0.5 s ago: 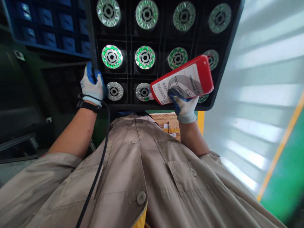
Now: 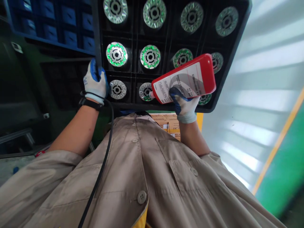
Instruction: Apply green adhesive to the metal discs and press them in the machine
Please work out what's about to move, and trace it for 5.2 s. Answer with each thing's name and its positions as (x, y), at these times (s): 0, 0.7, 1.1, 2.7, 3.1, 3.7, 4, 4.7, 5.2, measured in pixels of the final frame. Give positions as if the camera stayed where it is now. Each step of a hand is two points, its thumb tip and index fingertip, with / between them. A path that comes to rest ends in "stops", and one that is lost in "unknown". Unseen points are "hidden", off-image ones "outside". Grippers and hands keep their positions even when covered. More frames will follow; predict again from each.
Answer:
red adhesive bottle with white label: (184, 80) (179, 74) (183, 71) (198, 72) (199, 76) (199, 71) (195, 70) (158, 64) (156, 68)
right hand: (170, 95)/(180, 83) (165, 90)/(177, 75) (169, 86)/(179, 73) (182, 86)/(198, 74) (179, 92)/(193, 80) (185, 84)/(197, 76) (183, 82)/(195, 72) (148, 86)/(160, 69) (145, 88)/(156, 70)

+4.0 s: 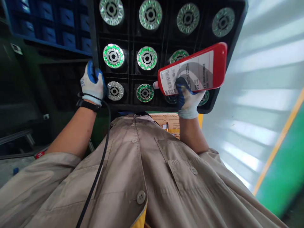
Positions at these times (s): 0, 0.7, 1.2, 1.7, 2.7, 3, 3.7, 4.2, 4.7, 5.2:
red adhesive bottle with white label: (192, 71) (155, 65) (153, 69) (148, 68) (140, 65) (136, 62) (141, 54) (145, 51) (152, 50) (156, 54)
left hand: (99, 73)/(93, 60) (104, 72)/(98, 62) (105, 73)/(99, 62) (101, 71)/(99, 63) (103, 71)/(100, 62) stops
right hand: (180, 84)/(193, 73) (145, 87)/(158, 70) (142, 90)/(153, 71) (139, 89)/(149, 71) (134, 85)/(145, 66) (128, 84)/(139, 64) (130, 75)/(144, 54) (133, 70)/(143, 54) (142, 72)/(153, 57) (143, 78)/(155, 60)

